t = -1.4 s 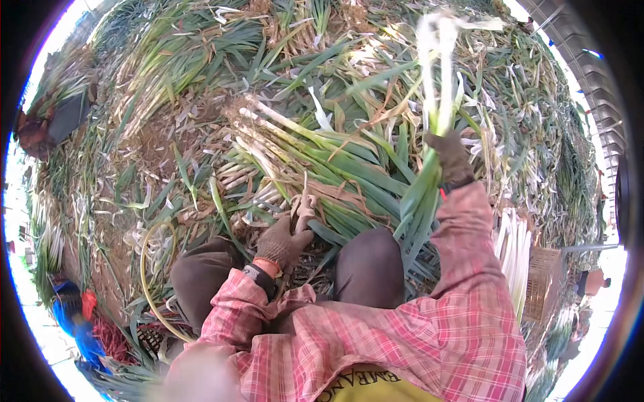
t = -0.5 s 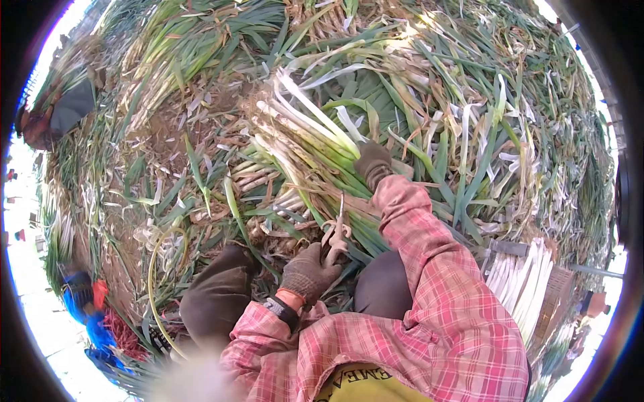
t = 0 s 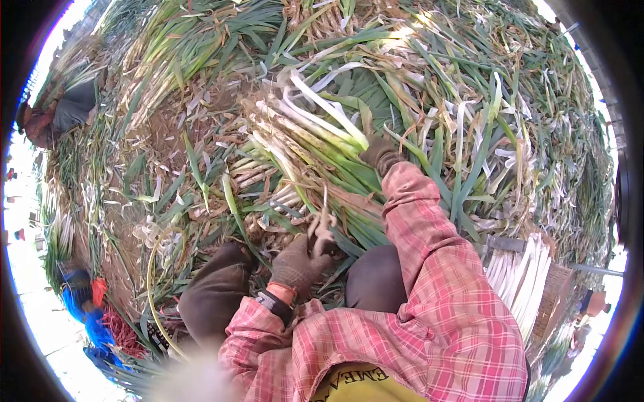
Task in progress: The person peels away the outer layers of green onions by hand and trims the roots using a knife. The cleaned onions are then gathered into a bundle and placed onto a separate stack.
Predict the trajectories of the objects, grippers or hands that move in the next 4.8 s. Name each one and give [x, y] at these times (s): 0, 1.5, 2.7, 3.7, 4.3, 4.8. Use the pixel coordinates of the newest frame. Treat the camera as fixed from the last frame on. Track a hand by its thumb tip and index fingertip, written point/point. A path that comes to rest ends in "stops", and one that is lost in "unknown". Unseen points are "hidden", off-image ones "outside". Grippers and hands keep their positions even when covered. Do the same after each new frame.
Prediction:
bunch of green onions: [352, 143] [390, 188] [399, 208] [418, 240] [389, 231] [385, 231]
pointed trimming tool with yellow hose: [322, 227] [330, 160] [352, 167] [330, 302] stops
left hand: [327, 256]/[310, 246] [342, 168]/[319, 178] [356, 186]/[347, 163] [389, 232]/[391, 234] [324, 227]/[305, 189] [258, 121]/[243, 102]
right hand: [361, 156]/[367, 142] [394, 210]/[403, 192] [409, 237]/[413, 230] [438, 276]/[433, 251] [419, 283]/[417, 256] [430, 304]/[430, 290]

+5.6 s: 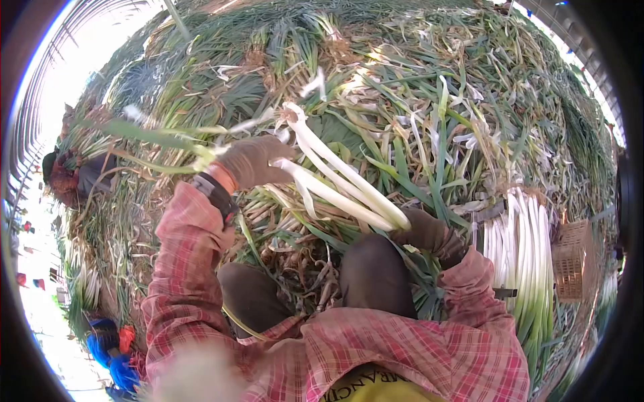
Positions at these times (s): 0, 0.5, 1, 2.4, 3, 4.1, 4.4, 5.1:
bunch of green onions: [354, 196] [346, 200] [338, 204] outside outside stops
left hand: [280, 161]/[289, 144] [229, 129]/[222, 123] [209, 142]/[205, 114] outside outside outside outside outside
right hand: [388, 237]/[384, 218] [391, 235]/[391, 217] [385, 247]/[383, 228] [290, 232]/[283, 215] [319, 207]/[319, 197] [313, 222]/[314, 212] [307, 236]/[309, 225] [313, 224]/[313, 218]

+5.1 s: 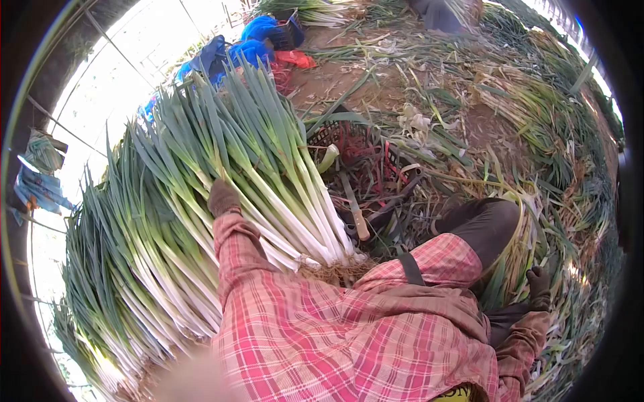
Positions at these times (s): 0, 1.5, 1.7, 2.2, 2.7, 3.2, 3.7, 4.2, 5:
pointed trimming tool with yellow hose: hidden hidden hidden hidden hidden [522, 283] [523, 263] [525, 282] [529, 263]
bunch of green onions: hidden hidden hidden hidden hidden hidden [534, 266] [522, 272] [518, 283]
right hand: [530, 272]/[532, 271] [517, 369]/[524, 368] outside [498, 374]/[498, 373] [527, 337]/[528, 331] [506, 286]/[505, 281] [524, 278]/[523, 277] [516, 281]/[520, 286] [507, 298]/[513, 292]

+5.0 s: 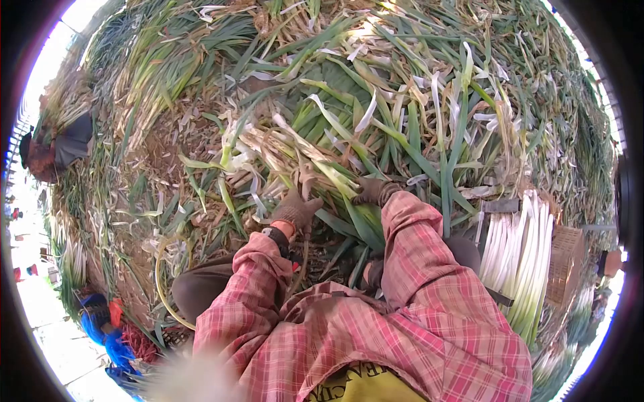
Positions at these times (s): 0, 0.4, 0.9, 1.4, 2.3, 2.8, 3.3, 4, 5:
pointed trimming tool with yellow hose: [305, 179] [287, 151] [301, 171] [299, 161] [343, 207] [304, 208] [311, 188] [296, 190] [250, 149]
bunch of green onions: [337, 179] [340, 183] [347, 167] [352, 166] [353, 150] [406, 121] [325, 146] [318, 160] [298, 162]
left hand: [321, 203]/[300, 198] [300, 168]/[279, 165] [314, 194]/[293, 174] [309, 178]/[291, 161] [341, 243]/[322, 218] [314, 238]/[289, 217] [318, 212]/[297, 204] [307, 215]/[283, 201] [266, 168]/[252, 156]
right hand: [351, 206]/[350, 179] [356, 211]/[346, 182] [364, 176]/[362, 175] [369, 181]/[368, 184] [372, 162]/[372, 163] [392, 118]/[398, 110] [322, 166]/[333, 153] [322, 178]/[326, 166] [307, 184]/[313, 171]

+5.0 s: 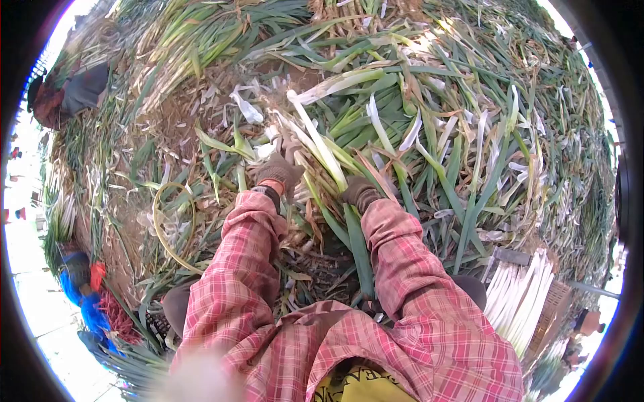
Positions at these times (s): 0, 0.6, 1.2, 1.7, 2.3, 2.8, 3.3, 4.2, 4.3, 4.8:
pointed trimming tool with yellow hose: [288, 147] [337, 218] [310, 185] [361, 262] [357, 236] [332, 216] [308, 175] [339, 254] [340, 250] [326, 226]
bunch of green onions: [334, 171] [368, 172] [439, 153] [414, 172] [380, 195] [370, 203] [365, 201] [410, 175] [422, 171] [383, 192]
left hand: [303, 173]/[287, 154] [341, 253]/[318, 232] [317, 237]/[292, 212] [363, 298]/[343, 279] [367, 272]/[345, 254] [345, 248]/[320, 233] [322, 202]/[303, 185] [341, 291]/[318, 270] [347, 292]/[325, 272] [339, 260]/[316, 238]
right hand: [339, 197]/[347, 183] [373, 196]/[377, 177] [432, 177]/[443, 167] [410, 197]/[416, 186] [378, 218]/[387, 212] [372, 224]/[379, 216] [369, 225]/[378, 215] [411, 197]/[419, 181] [418, 192]/[423, 176] [385, 211]/[394, 199]

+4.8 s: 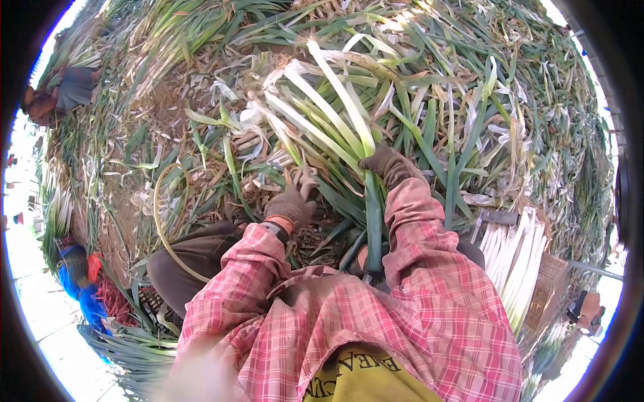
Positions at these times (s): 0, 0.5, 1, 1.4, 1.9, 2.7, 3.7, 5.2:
pointed trimming tool with yellow hose: [305, 183] [283, 161] [278, 152] [313, 213] [312, 226] [309, 246] [309, 246] hidden
bunch of green onions: [357, 148] [356, 145] [360, 146] [349, 142] [263, 173] [243, 207] [237, 201] [197, 211]
left hand: [314, 208]/[293, 190] [288, 175]/[270, 152] [279, 168]/[283, 152] [323, 238]/[299, 224] [294, 186]/[282, 170] [279, 216]/[276, 209] [77, 143]/[73, 144] [196, 271]/[217, 266]
right hand: [359, 164]/[369, 155] [362, 162]/[370, 154] [367, 161]/[374, 150] [368, 172]/[363, 146] [325, 238]/[331, 213] outside [286, 240]/[293, 216] [292, 266]/[281, 244]

